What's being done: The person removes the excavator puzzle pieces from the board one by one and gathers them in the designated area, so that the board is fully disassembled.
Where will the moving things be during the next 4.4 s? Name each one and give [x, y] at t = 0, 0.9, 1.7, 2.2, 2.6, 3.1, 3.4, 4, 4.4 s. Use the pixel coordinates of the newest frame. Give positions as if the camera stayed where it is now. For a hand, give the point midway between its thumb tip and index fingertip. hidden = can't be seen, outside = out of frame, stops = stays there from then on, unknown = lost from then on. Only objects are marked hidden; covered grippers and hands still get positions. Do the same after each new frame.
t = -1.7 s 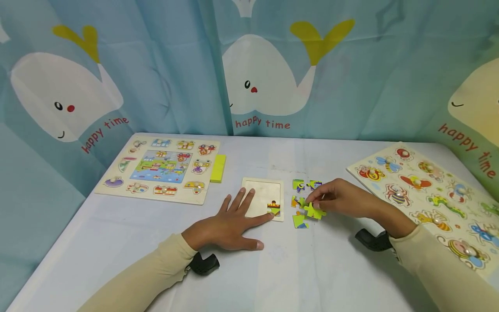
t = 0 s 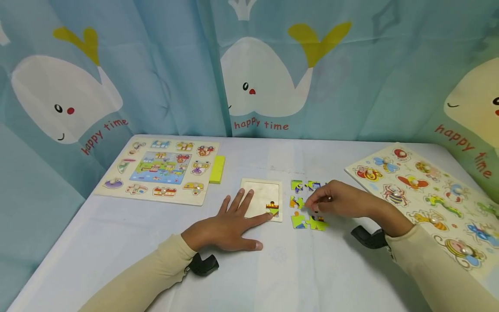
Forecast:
left hand: [276, 230] [289, 232] [289, 233] unknown
right hand: [320, 209] [291, 195] [285, 201] [285, 199] [283, 199] [284, 201] [285, 203] [285, 204] [288, 199]

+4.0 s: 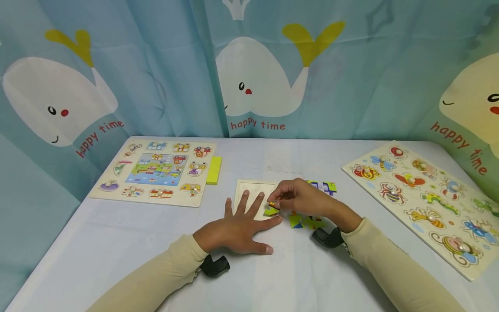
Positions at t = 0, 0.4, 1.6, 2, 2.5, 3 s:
green jigsaw corner piece with red-orange stripe: [271, 208] [274, 204] [307, 208] [318, 211] [331, 220] [336, 225]
right hand: [283, 204] [286, 199] [316, 203] [328, 204] [340, 212] [342, 216]

